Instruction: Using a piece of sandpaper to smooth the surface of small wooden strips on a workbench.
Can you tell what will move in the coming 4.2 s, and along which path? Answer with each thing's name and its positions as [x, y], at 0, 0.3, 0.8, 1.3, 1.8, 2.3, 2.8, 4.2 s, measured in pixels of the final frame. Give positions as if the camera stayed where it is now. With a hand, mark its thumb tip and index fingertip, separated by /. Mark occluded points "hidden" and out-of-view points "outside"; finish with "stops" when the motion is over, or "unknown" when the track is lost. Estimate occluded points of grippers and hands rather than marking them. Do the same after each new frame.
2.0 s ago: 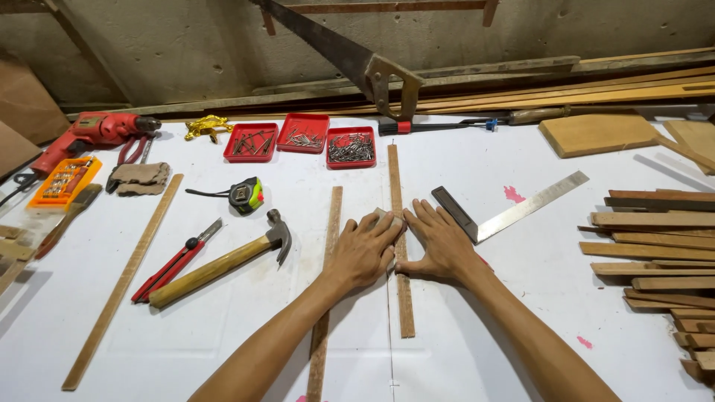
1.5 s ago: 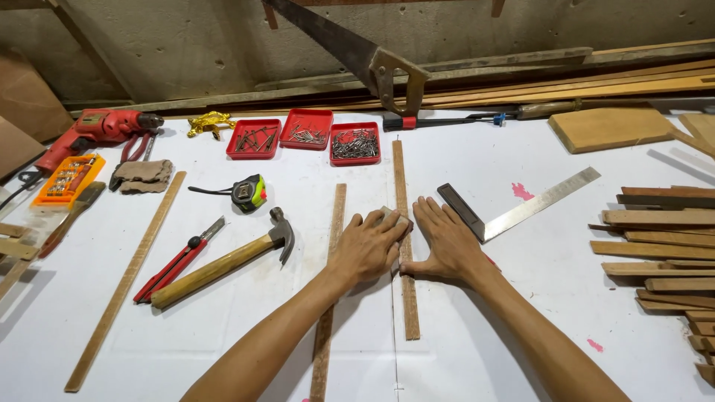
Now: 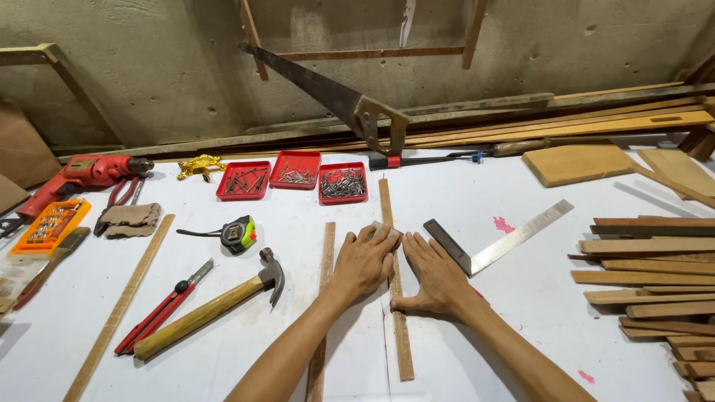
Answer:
folded sandpaper: [385, 233] [391, 262] [386, 241] [383, 224] [383, 264] [384, 215] [388, 263] [389, 272]
left hand: [389, 256]/[394, 234] [393, 287]/[399, 264] [386, 267]/[394, 244] [386, 248]/[392, 225] [385, 293]/[393, 267] [387, 240]/[393, 216] [388, 293]/[397, 266] [389, 301]/[397, 275]

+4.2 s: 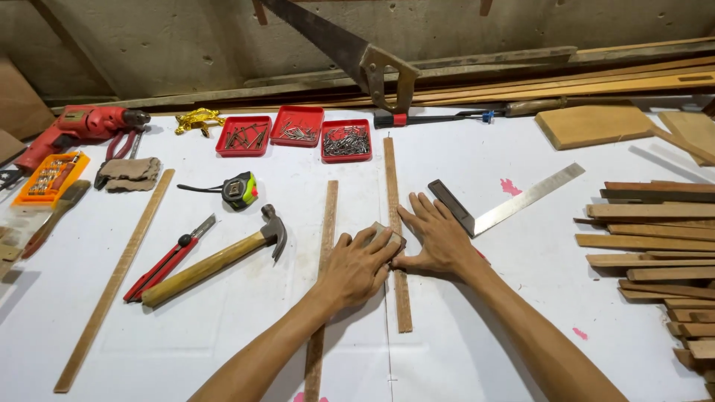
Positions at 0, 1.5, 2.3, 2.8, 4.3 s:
folded sandpaper: [388, 237] [467, 291] [437, 327] [440, 311] [440, 311]
thin wooden strip: [397, 232] [397, 240] [400, 229] [399, 217] [399, 217]
thin wooden strip: [322, 288] [322, 288] [322, 288] [320, 294] [298, 287]
left hand: [387, 265]/[396, 240] [461, 318]/[450, 297] [406, 329]/[400, 317] [332, 301]/[313, 278] [295, 292]/[285, 277]
right hand: [392, 267]/[401, 207] [480, 309]/[474, 293] [435, 330]/[433, 314] [347, 305]/[342, 283] [302, 290]/[292, 261]

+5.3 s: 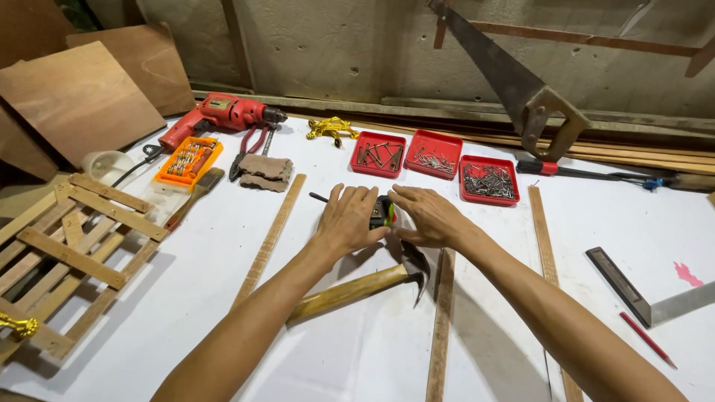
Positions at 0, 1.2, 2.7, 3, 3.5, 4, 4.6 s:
thin wooden strip: [553, 286] [553, 286] [543, 295] [537, 306] [555, 291] [501, 271] [498, 283]
black and green tape measure: [379, 211] [478, 288] [480, 376] stops
left hand: [386, 233]/[374, 187] [521, 337]/[487, 306] [565, 334]/[556, 305] [555, 293]/[558, 270] [558, 284]/[589, 250] [495, 281]/[521, 259] [483, 314]/[479, 294]
right hand: [396, 233]/[392, 192] [508, 299]/[497, 285] [571, 308]/[582, 292] [558, 292]/[573, 276] [573, 286]/[580, 270] [517, 298]/[515, 274] [512, 325]/[509, 306]

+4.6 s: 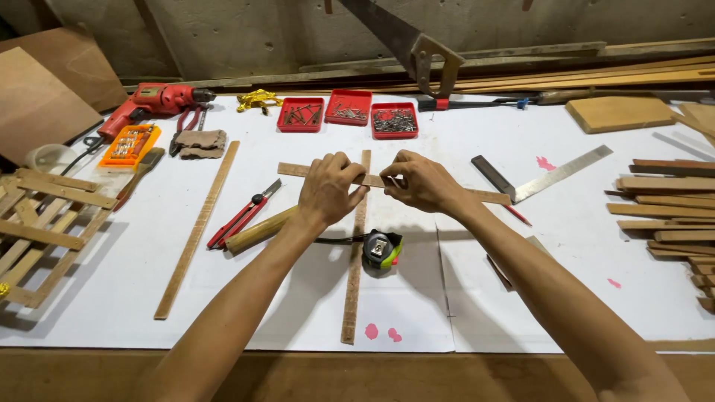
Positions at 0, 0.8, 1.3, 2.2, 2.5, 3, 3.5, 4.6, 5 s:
thin wooden strip: [393, 183] [444, 203] [454, 203] [452, 209] stops
black and green tape measure: [381, 250] [381, 250] [381, 250] [381, 238] [385, 224] [358, 227] [424, 209] [446, 204] [397, 207]
left hand: [366, 190]/[359, 174] [415, 207]/[410, 196] [418, 209]/[413, 198] [389, 259]/[382, 226] [405, 240]/[403, 215] [378, 233]/[381, 225] [446, 213]/[439, 212] [478, 200]/[461, 205] [430, 200]/[415, 203]
right hand: [385, 191]/[384, 181] [436, 212]/[434, 197] [442, 207]/[442, 199] [399, 234]/[397, 230] [401, 227]/[407, 228] [467, 213]/[473, 219] [513, 209]/[515, 211] [493, 207]/[495, 206] [493, 210]/[492, 207]

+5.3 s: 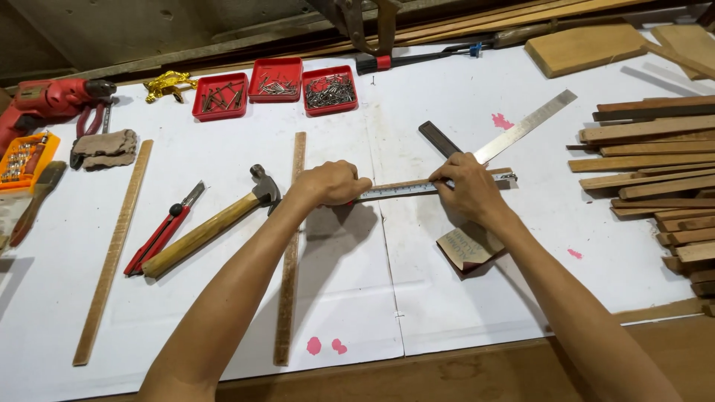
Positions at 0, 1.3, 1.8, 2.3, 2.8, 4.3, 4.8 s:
black and green tape measure: [344, 192] [344, 191] [347, 197] [343, 198] [345, 218] [338, 223] [338, 223]
red pencil: [479, 169] [479, 169] [479, 169] [479, 169] hidden [474, 167] [416, 167]
left hand: [363, 186]/[350, 191] [363, 194]/[355, 188] [357, 200]/[354, 196] [350, 207]/[353, 201] [370, 218]/[369, 175] [455, 179]/[452, 172] [384, 204]/[379, 191]
right hand: [439, 184]/[435, 182] [404, 189]/[408, 188] [404, 189]/[407, 185] [402, 190]/[403, 187] [403, 195]/[405, 191] [495, 167]/[494, 164] [425, 185]/[424, 180]

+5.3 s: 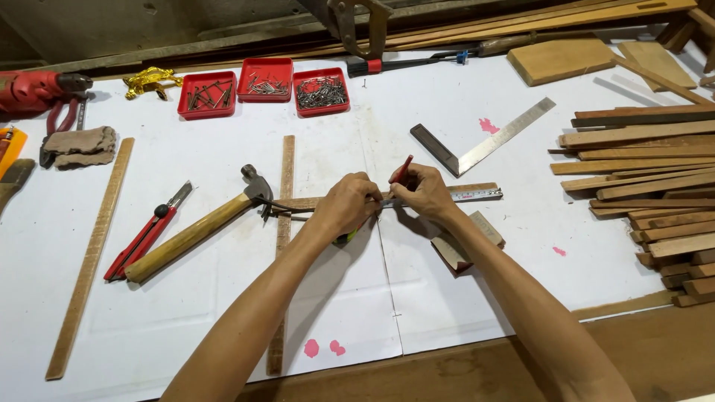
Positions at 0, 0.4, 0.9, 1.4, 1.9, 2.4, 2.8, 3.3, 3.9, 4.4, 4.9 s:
black and green tape measure: [342, 230] [342, 230] [342, 230] [343, 227] [341, 227] [337, 210] [325, 219] [302, 234] [185, 175] [177, 141] [186, 150]
left hand: [379, 208]/[378, 202] [379, 208]/[379, 203] [378, 207]/[376, 206] [362, 233]/[358, 202] [359, 229]/[357, 206] [362, 217]/[354, 196] [344, 223]/[344, 192] [325, 238]/[320, 203] [216, 182]/[194, 163] [204, 149]/[187, 133] [210, 163]/[194, 138]
right hand: [392, 187]/[393, 186] [392, 190]/[393, 189] [392, 182]/[392, 180] [390, 178]/[391, 179] [391, 184]/[391, 177] [411, 191]/[412, 189] [398, 194]/[406, 195] [337, 230]/[326, 202] [229, 202]/[209, 155] [205, 176]/[206, 129] [207, 166]/[209, 133]

